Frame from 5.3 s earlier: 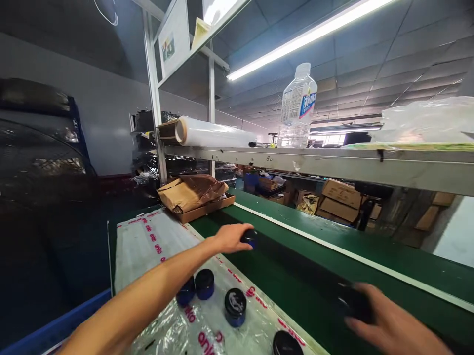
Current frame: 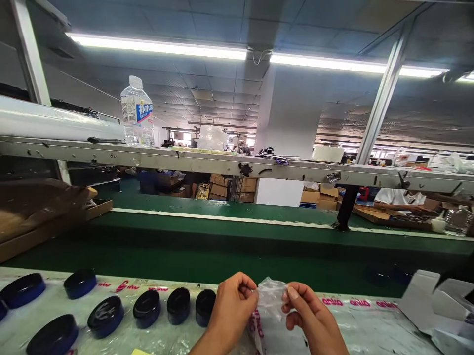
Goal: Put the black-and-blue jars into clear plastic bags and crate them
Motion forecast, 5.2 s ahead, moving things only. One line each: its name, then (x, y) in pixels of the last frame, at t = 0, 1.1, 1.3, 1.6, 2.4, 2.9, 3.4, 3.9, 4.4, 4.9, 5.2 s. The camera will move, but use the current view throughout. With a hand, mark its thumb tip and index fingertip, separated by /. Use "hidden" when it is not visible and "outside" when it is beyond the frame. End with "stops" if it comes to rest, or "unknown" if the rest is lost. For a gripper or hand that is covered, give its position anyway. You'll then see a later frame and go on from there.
black-and-blue jar: (232, 308) (232, 308) (232, 308) (234, 311) (242, 309) (251, 295) (255, 301) (263, 299) (270, 297) (267, 307) (267, 307)
clear plastic bag: (270, 308) (235, 283) (235, 291) (232, 297) (240, 300) (252, 294) (253, 298) (265, 300) (271, 295) (267, 305) (267, 305)
clear plastic bag: hidden hidden hidden hidden hidden hidden hidden hidden outside outside (308, 319)
left hand: (258, 297)/(258, 290) (215, 294)/(222, 295) (208, 305)/(220, 309) (222, 306)/(221, 318) (226, 310)/(229, 320) (229, 285)/(233, 289) (252, 294)/(249, 274) (258, 303)/(262, 289) (273, 314)/(272, 283) outside/(333, 350) (314, 333)/(297, 325)
right hand: (288, 286)/(282, 294) (245, 299)/(242, 303) (250, 311)/(245, 314) (256, 319)/(246, 324) (249, 323)/(247, 322) (257, 281)/(261, 281) (334, 313)/(323, 309) outside outside outside (308, 312)/(308, 324)

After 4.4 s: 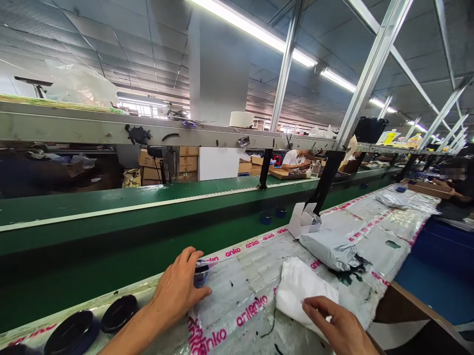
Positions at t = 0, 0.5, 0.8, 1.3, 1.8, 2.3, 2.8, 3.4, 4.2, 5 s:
black-and-blue jar: (199, 273) (197, 284) stops
black-and-blue jar: (120, 314) (120, 314) (120, 314) (120, 314) (120, 314) (112, 354) outside (124, 346) (162, 284) (177, 285)
clear plastic bag: (200, 271) (197, 281) stops
clear plastic bag: (307, 299) (286, 303) (221, 282) (124, 278) (119, 303) (127, 315) (127, 329) (130, 328) (165, 277) (177, 282)
left hand: (202, 287)/(201, 260) (249, 317)/(242, 293) (222, 294)/(211, 293) (96, 293)/(101, 294) (91, 337)/(96, 345) (92, 353)/outside outside outside (147, 278)/(147, 271) (182, 285)/(184, 266)
right hand: (305, 305)/(301, 312) (277, 285)/(276, 290) (216, 279)/(220, 287) (132, 273)/(133, 276) (141, 311)/(134, 321) (147, 334)/(136, 348) outside (157, 334)/(149, 351) (209, 255)/(207, 260) (295, 312)/(289, 318)

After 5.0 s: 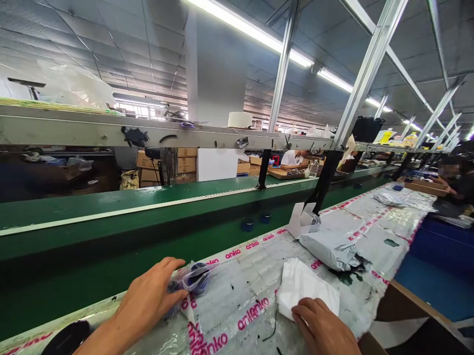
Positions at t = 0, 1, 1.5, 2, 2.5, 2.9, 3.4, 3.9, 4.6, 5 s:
black-and-blue jar: (176, 288) hidden hidden hidden hidden (165, 305) stops
black-and-blue jar: (67, 340) (67, 340) (67, 340) (67, 340) (67, 340) (67, 340) outside outside (111, 342) (127, 325)
clear plastic bag: (176, 284) hidden hidden hidden (164, 303) stops
clear plastic bag: hidden (102, 333) outside (36, 315) (54, 322) (57, 328) (57, 351) (75, 354) (109, 343) (129, 324)
left hand: (181, 288)/(183, 268) (95, 327)/(91, 326) (28, 343)/(30, 340) (10, 321)/(27, 306) outside/(38, 329) outside outside outside (75, 341)/(94, 330) (125, 348)/(132, 324)
right hand: (296, 312)/(290, 318) (82, 313)/(103, 313) outside/(25, 345) (62, 288)/(67, 290) (103, 302)/(82, 314) (103, 325)/(89, 341) (108, 349)/outside outside (161, 282)/(151, 286) (218, 293)/(215, 302)

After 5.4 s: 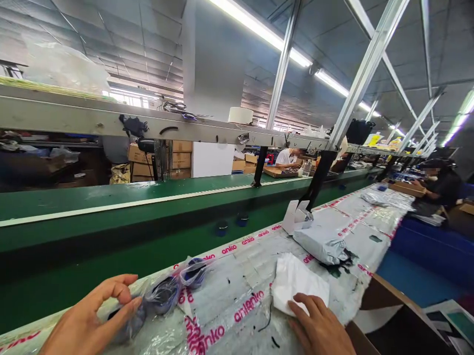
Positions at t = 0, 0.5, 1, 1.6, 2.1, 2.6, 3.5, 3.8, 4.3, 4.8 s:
black-and-blue jar: (125, 319) (126, 317) (126, 317) (132, 319) (124, 332) stops
clear plastic bag: (127, 318) (129, 315) (131, 315) (134, 317) (125, 330) stops
clear plastic bag: hidden (299, 292) (299, 293) (300, 294) (282, 291) (194, 299) outside outside outside outside
right hand: (297, 317)/(290, 307) (294, 306)/(295, 315) (294, 301)/(298, 310) (298, 278)/(302, 288) (279, 287)/(284, 294) unknown

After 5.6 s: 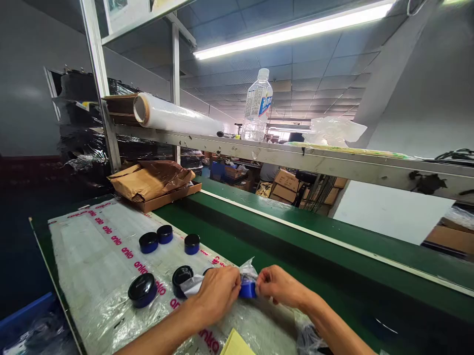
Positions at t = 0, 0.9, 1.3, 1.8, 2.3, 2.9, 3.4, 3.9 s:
black-and-blue jar: (247, 286) (269, 300) (288, 322) hidden hidden hidden hidden hidden
clear plastic bag: (247, 274) (269, 298) (287, 320) hidden hidden hidden hidden hidden
clear plastic bag: (192, 286) hidden hidden (223, 304) (214, 303) (216, 293) (222, 270) (205, 279)
left hand: (236, 287)/(238, 289) (250, 286)/(257, 280) (270, 268)/(266, 280) (233, 256)/(241, 256) (226, 290)/(222, 270) (201, 282)/(195, 278) (187, 270)/(185, 279) (200, 267)/(194, 272)
right hand: (252, 291)/(257, 294) (283, 279)/(284, 281) (308, 298)/(298, 300) (236, 271)/(234, 282) (233, 267)/(228, 282) (234, 270)/(237, 282) (229, 258)/(232, 263) (213, 261)/(223, 271)

